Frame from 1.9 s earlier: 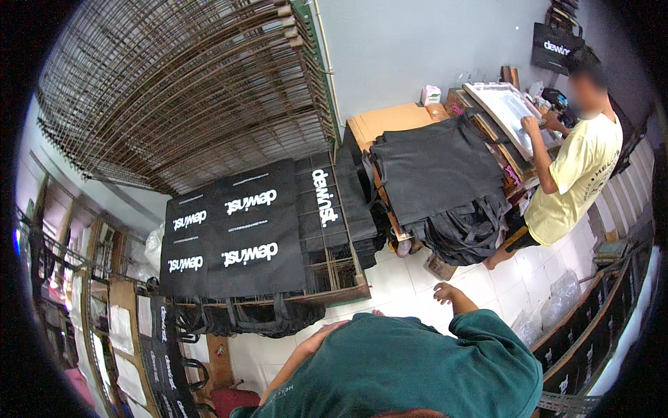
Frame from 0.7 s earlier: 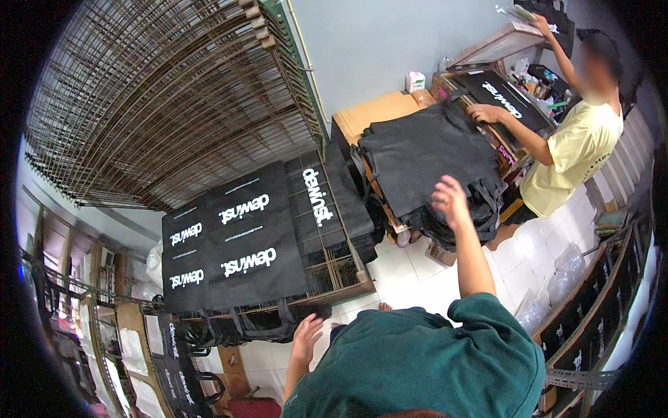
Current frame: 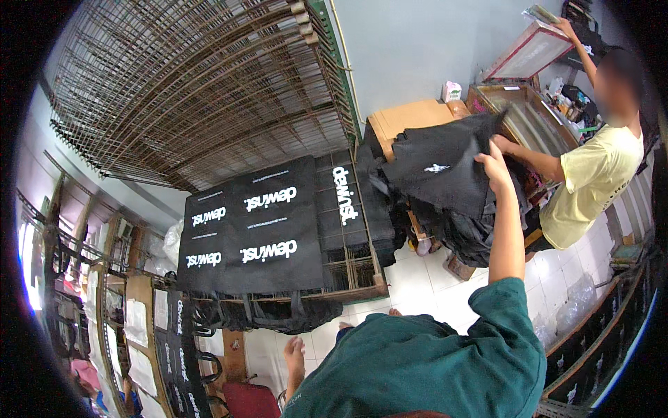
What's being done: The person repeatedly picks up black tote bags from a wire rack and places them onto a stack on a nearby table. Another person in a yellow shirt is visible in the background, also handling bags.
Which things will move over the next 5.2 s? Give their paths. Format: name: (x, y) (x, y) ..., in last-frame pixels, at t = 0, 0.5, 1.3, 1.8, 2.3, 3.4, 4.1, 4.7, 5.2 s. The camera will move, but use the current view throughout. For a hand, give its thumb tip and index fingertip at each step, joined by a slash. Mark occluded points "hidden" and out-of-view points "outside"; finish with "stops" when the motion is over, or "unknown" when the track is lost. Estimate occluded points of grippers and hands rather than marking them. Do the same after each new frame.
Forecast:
black printed tote bag: (447, 165) (406, 128) (268, 276) (260, 294) (314, 231) (342, 195) stops
hinged wire drying tray: (224, 110) (224, 110) (224, 110) (224, 110) (224, 110) (224, 110) (224, 110) (234, 132) (268, 169)
left hand: (300, 341)/(298, 339) (295, 238)/(267, 206) (217, 174)/(225, 144) (195, 316)/(186, 299) (271, 253)/(261, 229) (302, 392)/(295, 392) (295, 376)/(287, 374) (206, 104)/(216, 103) (220, 160)/(223, 154)
right hand: (477, 159)/(481, 138) (454, 88)/(381, 45) (404, 256)/(404, 268) (331, 293)/(322, 275) (407, 234)/(402, 207) (390, 202)/(393, 203) (388, 202)/(394, 199) (410, 241)/(418, 227) (488, 273)/(495, 268)

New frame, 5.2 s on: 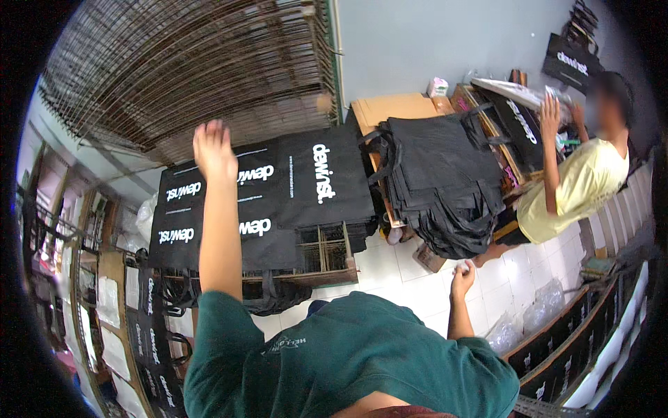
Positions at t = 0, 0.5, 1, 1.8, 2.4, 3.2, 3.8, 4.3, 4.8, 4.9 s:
black printed tote bag: (519, 123) (519, 123) (426, 151) (112, 253) (158, 204) (169, 196) (183, 194) stops
hinged wire drying tray: (245, 146) (253, 210) (247, 222) stops
left hand: (200, 132)/(203, 126) (269, 263)/(278, 269) (314, 268)/(326, 270) (182, 327)/(194, 299) (151, 256)/(150, 259) (159, 244)/(152, 243) (163, 251)/(154, 257) (166, 291)/(160, 285) (88, 333)/(96, 325) (89, 339)/(108, 347)
right hand: (459, 264)/(466, 259) (512, 200)/(501, 205) (451, 137)/(466, 113) (92, 224)/(84, 208) (200, 202)/(202, 183) (213, 186)/(216, 173) (213, 185)/(217, 173) (217, 204)/(215, 191) (289, 217)/(286, 203) (316, 220)/(314, 207)

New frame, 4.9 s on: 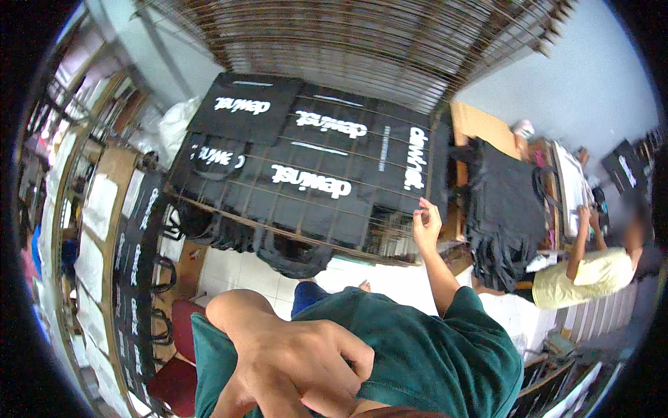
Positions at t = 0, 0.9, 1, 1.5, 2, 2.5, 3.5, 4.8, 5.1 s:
black printed tote bag: hidden (620, 272) (620, 272) (544, 223) (555, 174) (212, 140) (203, 158) (215, 161) (215, 161)
left hand: outside outside outside (552, 391)/(530, 391) outside (170, 288)/(168, 292) (183, 229)/(181, 227) (220, 285)/(210, 284) (249, 308)/(240, 302)
right hand: (418, 211)/(422, 197) (507, 265)/(513, 261) (523, 261)/(526, 260) (536, 242)/(540, 243) (581, 121)/(588, 95) (132, 115)/(125, 89) (257, 181)/(264, 158) (283, 179)/(292, 162) (387, 211)/(396, 197)

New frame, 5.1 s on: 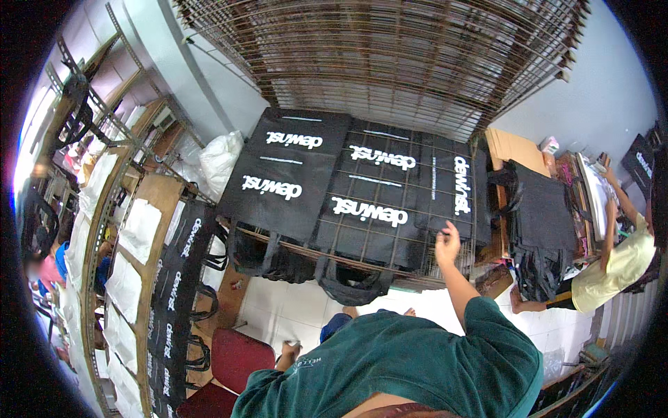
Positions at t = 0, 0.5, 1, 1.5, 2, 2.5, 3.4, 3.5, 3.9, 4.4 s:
black printed tote bag: hidden hidden hidden (615, 222) (615, 222) (565, 219) (477, 244) (432, 202) (365, 148) (377, 159)
left hand: (298, 337)/(288, 332) (325, 268)/(331, 261) (440, 293)/(437, 227) (464, 287)/(490, 221) (399, 309)/(400, 304) (380, 309)/(380, 312) (348, 250)/(400, 233) (341, 208)/(361, 204) (336, 189)/(334, 173) (349, 195)/(337, 186)
right hand: (440, 235)/(447, 222) (501, 274)/(508, 266) (514, 282)/(520, 274) (524, 276)/(523, 272) (568, 280)/(555, 263) (569, 240)/(575, 238) (554, 151)/(547, 121) (505, 112)/(495, 92) (469, 158)/(465, 149) (431, 196)/(437, 187)

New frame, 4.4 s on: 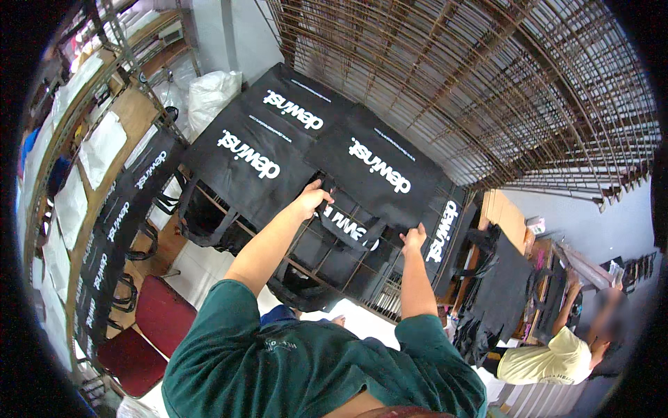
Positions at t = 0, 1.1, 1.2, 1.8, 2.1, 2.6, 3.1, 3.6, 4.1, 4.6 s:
black printed tote bag: hidden hidden hidden hidden hidden hidden (559, 400) (559, 400) (528, 356) (453, 302)
left hand: (331, 200)/(321, 182) (348, 269)/(339, 230) (360, 300)/(355, 249) outside outside outside outside (474, 386)/(481, 380) (368, 338)/(364, 330) (323, 309)/(385, 335)
right hand: (411, 230)/(420, 222) (427, 264)/(437, 259) (429, 272)/(439, 266) (519, 354)/(499, 325) (458, 387)/(486, 359) (463, 384)/(488, 362) (489, 348)/(504, 339) (515, 350)/(502, 341) (544, 322)/(554, 316) (526, 191)/(527, 154)

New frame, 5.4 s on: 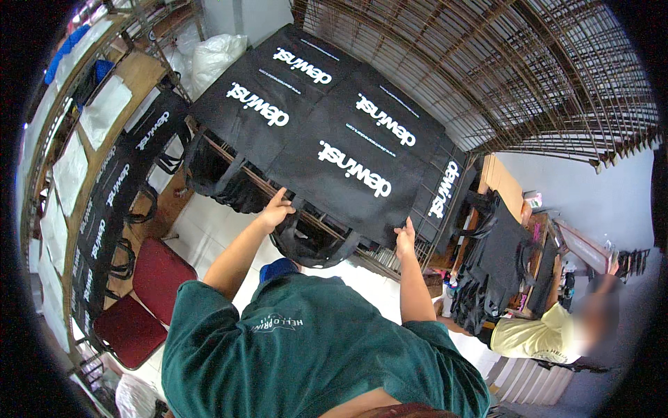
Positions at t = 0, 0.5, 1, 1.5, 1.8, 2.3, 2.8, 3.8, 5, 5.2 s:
black printed tote bag: hidden hidden hidden hidden hidden hidden hidden hidden (517, 266) (548, 285)
left hand: (292, 210)/(285, 189) (286, 207)/(276, 182) (285, 204)/(277, 180) (275, 202)/(262, 190) (307, 215)/(318, 209) (356, 265)/(365, 257) (381, 272)/(395, 273) (504, 313)/(497, 316) (411, 301)/(413, 286) (445, 284)/(453, 267)
right hand: (396, 230)/(405, 214) (390, 232)/(403, 219) (386, 232)/(400, 223) (484, 240)/(457, 209) (517, 269)/(498, 289) (532, 299)/(516, 318) (527, 327)/(520, 324) (507, 326)/(504, 323) (528, 291)/(538, 284) (556, 286)/(569, 265)

